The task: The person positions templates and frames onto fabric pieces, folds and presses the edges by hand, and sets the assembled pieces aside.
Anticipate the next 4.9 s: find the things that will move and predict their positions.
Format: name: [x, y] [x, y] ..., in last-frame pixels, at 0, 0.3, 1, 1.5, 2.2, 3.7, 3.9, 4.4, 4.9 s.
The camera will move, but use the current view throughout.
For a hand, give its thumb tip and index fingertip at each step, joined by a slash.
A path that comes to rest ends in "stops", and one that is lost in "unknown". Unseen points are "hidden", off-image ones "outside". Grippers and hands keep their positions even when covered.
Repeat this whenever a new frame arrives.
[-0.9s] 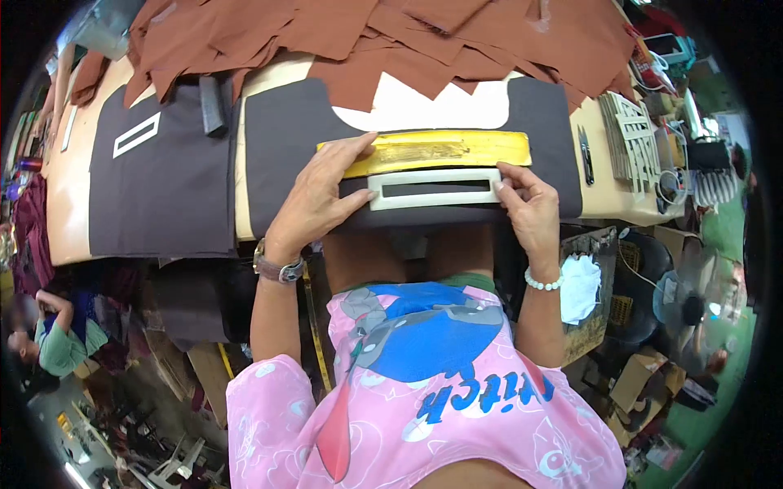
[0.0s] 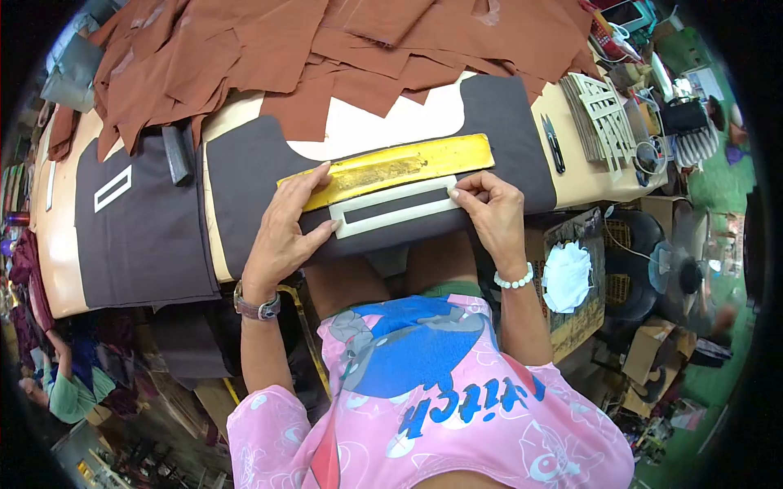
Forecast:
white rectangular frame: [395, 205] [396, 208] [390, 211] [397, 205] [398, 203] [380, 209] [228, 231] [100, 187] [110, 190]
yellow template strip: [389, 167] [387, 164] [555, 97] stops
dark grey fabric piece: [385, 198] [385, 198] [385, 198] [385, 198] [385, 198] [374, 197] [271, 205] [134, 188] [141, 202]
left hand: [332, 224]/[328, 164] [332, 226]/[328, 165] [341, 245]/[350, 223] [347, 263]/[346, 222] [350, 268]/[346, 222] [257, 208]/[210, 191] [114, 261]/[77, 257] [58, 201]/[33, 197] [78, 204]/[48, 203]
right hand: [454, 193]/[460, 190] [454, 191]/[460, 189] [383, 232]/[392, 208] [400, 251]/[435, 177] [424, 245]/[443, 192] [518, 143]/[529, 147] [455, 99]/[472, 98] [161, 107]/[152, 69] [159, 133]/[139, 98]

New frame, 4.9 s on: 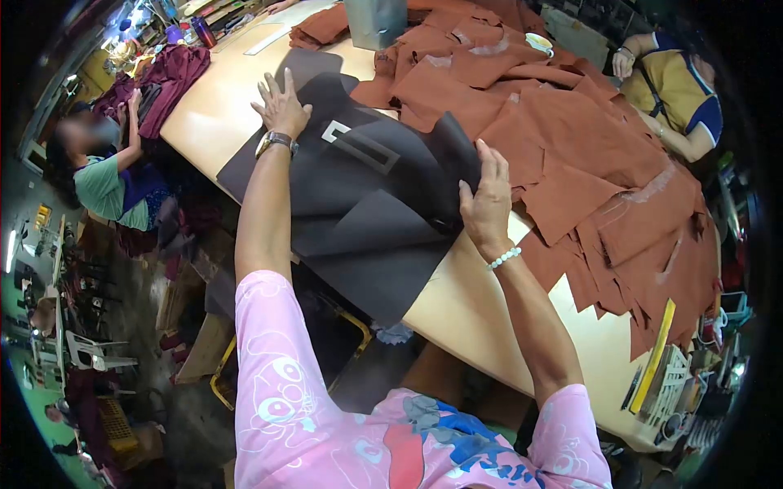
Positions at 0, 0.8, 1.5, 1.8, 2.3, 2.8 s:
dark grey fabric piece: [361, 177] [347, 187] [333, 182] [340, 184] [341, 184] [347, 188]
left hand: [306, 109]/[284, 71] [326, 141]/[299, 124] [402, 183]/[392, 171] [411, 183]/[404, 158] [402, 190]/[403, 158] [430, 188]/[443, 157]
right hand: [466, 178]/[483, 140] [416, 240]/[411, 213] [415, 238]/[430, 213] [491, 174]/[485, 164] [443, 187]/[470, 172] [517, 136]/[519, 138]

